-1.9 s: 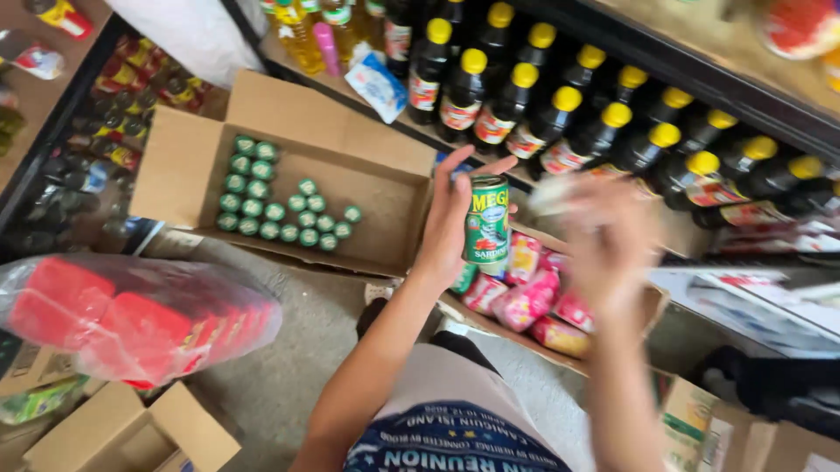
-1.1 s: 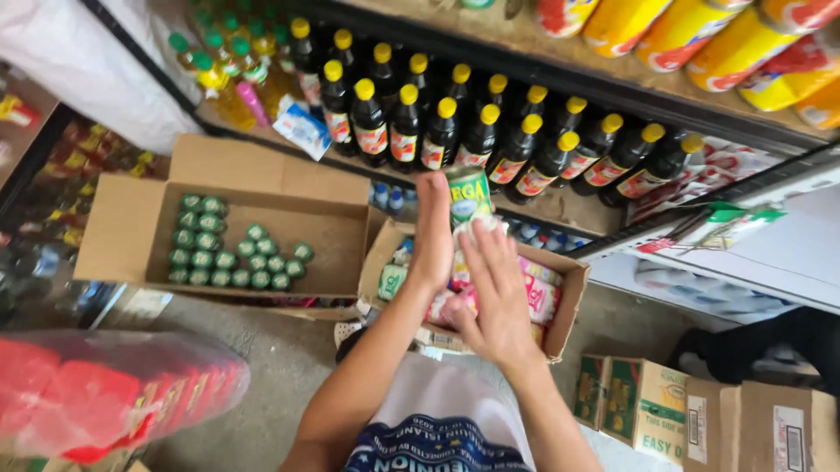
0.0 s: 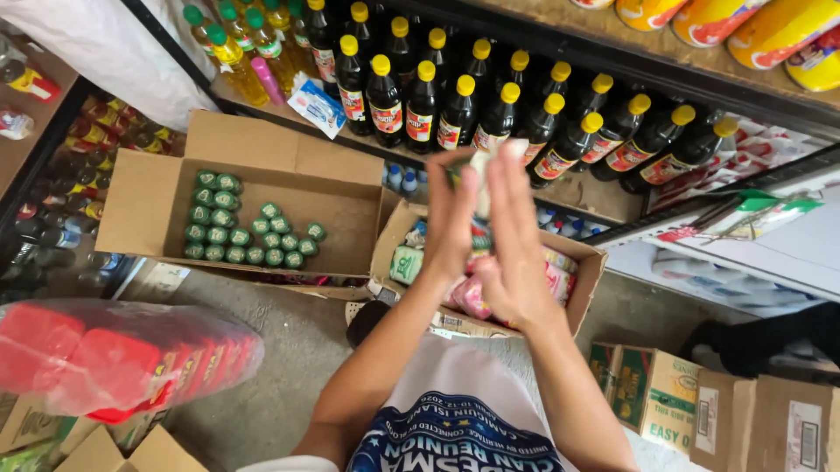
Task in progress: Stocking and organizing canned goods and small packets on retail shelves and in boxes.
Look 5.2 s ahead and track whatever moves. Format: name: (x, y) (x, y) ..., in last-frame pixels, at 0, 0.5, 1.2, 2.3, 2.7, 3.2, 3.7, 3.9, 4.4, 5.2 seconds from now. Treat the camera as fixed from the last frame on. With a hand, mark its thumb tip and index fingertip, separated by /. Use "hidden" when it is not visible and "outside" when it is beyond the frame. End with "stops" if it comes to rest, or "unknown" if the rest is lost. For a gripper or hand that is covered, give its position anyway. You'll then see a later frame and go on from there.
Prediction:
green Mega sardine can: (462, 184) (474, 198) (498, 216) (475, 193) (464, 193) (500, 194) (510, 198) (504, 234) (516, 209) (517, 244)
white wiping cloth: (488, 177) (493, 215) (511, 183) (485, 213) (475, 216) (507, 221) (509, 234) (513, 224) (512, 247) (535, 227)
left hand: (469, 170)/(474, 152) (453, 162)/(472, 143) (490, 179)/(508, 188) (461, 175)/(470, 161) (444, 178)/(468, 182) (482, 182)/(495, 191) (504, 185)/(520, 166) (504, 187)/(515, 165) (512, 193)/(526, 171) (520, 193)/(522, 167)
right hand: (478, 274)/(482, 170) (459, 287)/(490, 200) (493, 253)/(497, 168) (447, 298)/(459, 213) (439, 303)/(450, 220) (479, 295)/(491, 213) (504, 272)/(521, 193) (501, 272)/(521, 191) (490, 308)/(515, 223) (507, 290)/(541, 195)

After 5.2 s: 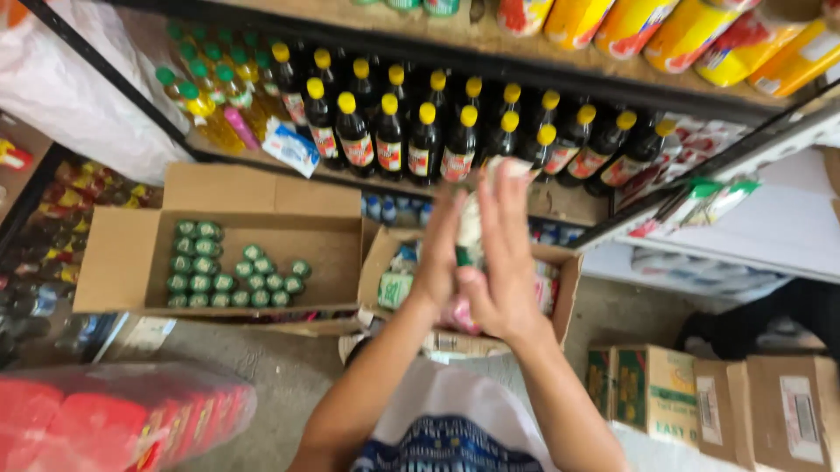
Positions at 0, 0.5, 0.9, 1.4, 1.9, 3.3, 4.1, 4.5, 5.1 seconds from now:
green Mega sardine can: (467, 233) (427, 224) (349, 188) (294, 154) (276, 160) (271, 200) (262, 175) (268, 178) (269, 182)
white wiping cloth: (475, 212) (425, 209) (343, 185) (278, 190) (271, 186) (245, 167) (262, 176) (245, 197) (271, 161)
left hand: (465, 188)/(468, 167) (424, 186)/(447, 168) (343, 166)/(378, 142) (297, 149)/(320, 127) (266, 150)/(300, 138) (281, 177)/(309, 156) (257, 149)/(300, 138) (265, 153)/(297, 157) (271, 148)/(307, 145)
right hand: (459, 273)/(477, 184) (410, 276)/(429, 185) (320, 236)/(346, 151) (253, 248)/(291, 173) (230, 254)/(256, 184) (220, 221)/(260, 146) (234, 228)/(285, 152) (227, 247)/(263, 179) (252, 203)/(287, 136)

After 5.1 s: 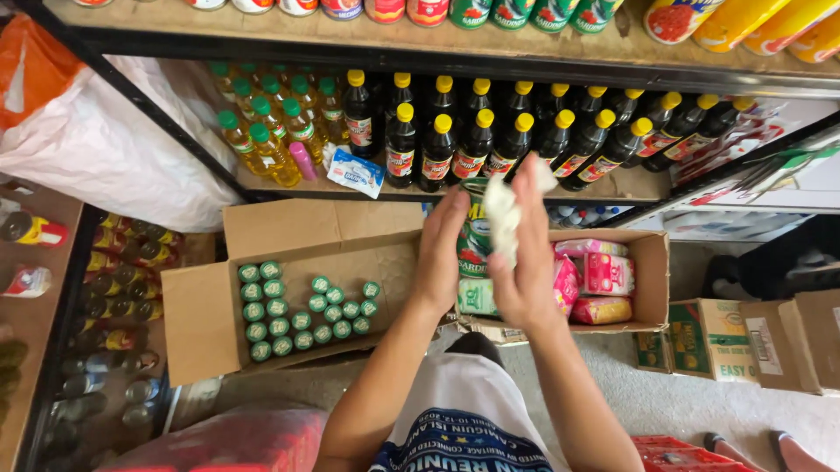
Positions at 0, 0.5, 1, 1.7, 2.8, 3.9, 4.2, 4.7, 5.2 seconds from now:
green Mega sardine can: (476, 231) (474, 231) (478, 237) (482, 233) (465, 211) (475, 245) (451, 208) (458, 214) (465, 210)
white wiping cloth: (503, 212) (491, 210) (500, 215) (498, 233) (458, 257) (498, 220) (456, 255) (472, 230) (520, 220)
left hand: (467, 193)/(484, 182) (469, 202)/(484, 185) (473, 211)/(486, 198) (476, 201)/(488, 189) (471, 199)/(463, 179) (477, 218)/(477, 184) (451, 199)/(449, 179) (434, 187)/(450, 178) (501, 240)/(465, 179)
right hand: (492, 262)/(512, 182) (485, 258)/(498, 181) (486, 266)/(515, 186) (489, 282)/(513, 199) (449, 313)/(476, 229) (492, 273)/(517, 183) (457, 303)/(483, 214) (479, 256)/(494, 195) (527, 248)/(524, 224)

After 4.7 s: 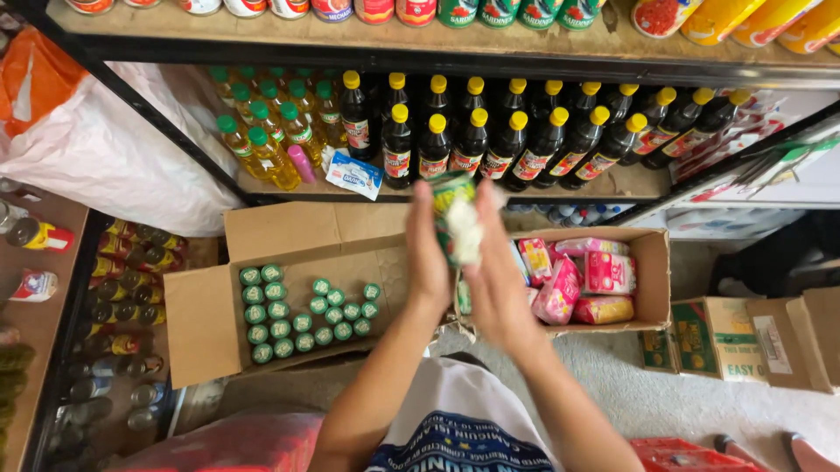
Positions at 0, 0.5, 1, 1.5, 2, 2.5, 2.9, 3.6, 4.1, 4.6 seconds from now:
green Mega sardine can: (453, 212) (459, 208) (476, 222) (490, 230) (490, 227) (458, 231) (453, 240) (439, 221) (443, 207) (450, 208)
white wiping cloth: (466, 228) (515, 218) (493, 235) (508, 202) (511, 206) (476, 220) (464, 220) (441, 217) (473, 200) (471, 200)
left hand: (429, 186)/(447, 178) (495, 237)/(459, 177) (504, 223)/(484, 185) (512, 219)/(498, 198) (519, 224)/(506, 194) (491, 224)/(474, 200) (483, 228)/(462, 203) (472, 215)/(461, 189) (466, 199)/(454, 171) (487, 208)/(470, 173)
right hand: (473, 254)/(487, 192) (523, 245)/(519, 222) (492, 249)/(492, 242) (506, 224)/(505, 218) (509, 239)/(512, 233) (484, 243)/(482, 234) (474, 242)/(470, 235) (458, 231)/(454, 224) (468, 223)/(475, 217) (476, 225)/(476, 217)

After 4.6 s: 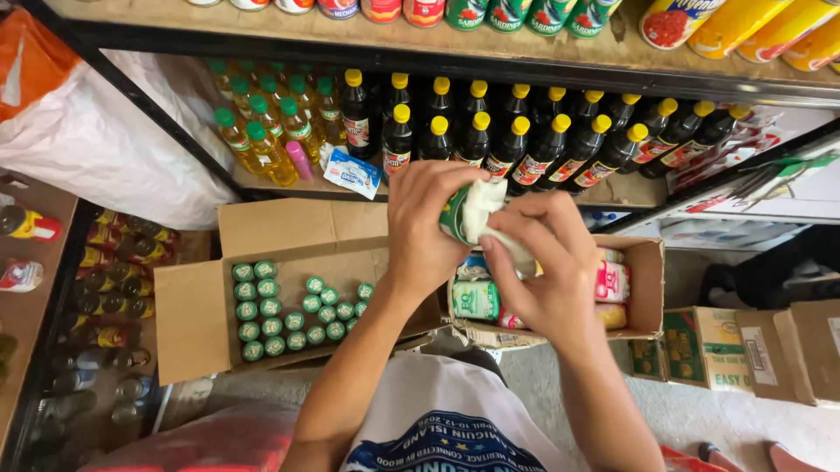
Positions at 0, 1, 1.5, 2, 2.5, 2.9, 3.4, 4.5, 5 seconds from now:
green Mega sardine can: (462, 214) (543, 193) (569, 181) (583, 181) (614, 152) (658, 110) outside outside hidden
white wiping cloth: (486, 207) (562, 208) (641, 194) (688, 189) (692, 191) (704, 138) (684, 66) hidden hidden
left hand: (498, 215)/(485, 180) (521, 163)/(555, 175) (564, 157)/(597, 172) (582, 156)/(598, 165) (615, 119)/(623, 131) (639, 73)/(660, 90) outside outside outside
right hand: (489, 233)/(489, 224) (582, 220)/(570, 231) (657, 212)/(635, 226) (699, 195)/(689, 211) (704, 187)/(697, 201) (701, 156)/(699, 162) (684, 87)/(686, 70) unknown

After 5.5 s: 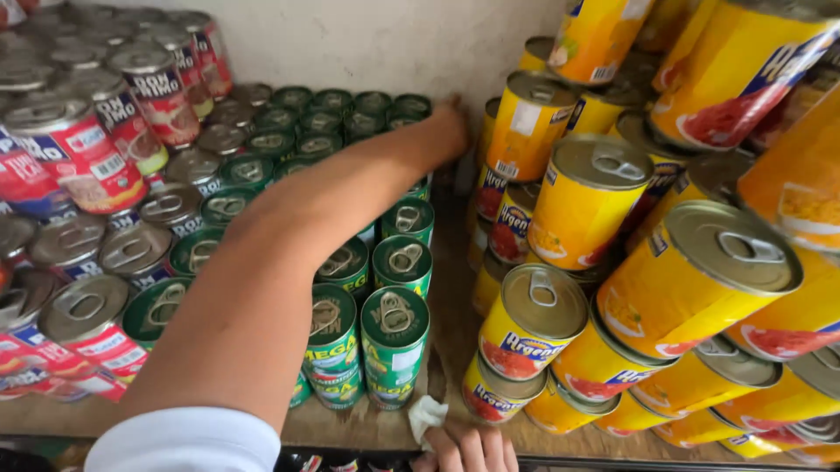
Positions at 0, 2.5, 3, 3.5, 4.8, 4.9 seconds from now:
white wiping cloth: (427, 417) hidden hidden hidden outside outside
left hand: (462, 154)/(465, 146) outside outside outside outside outside

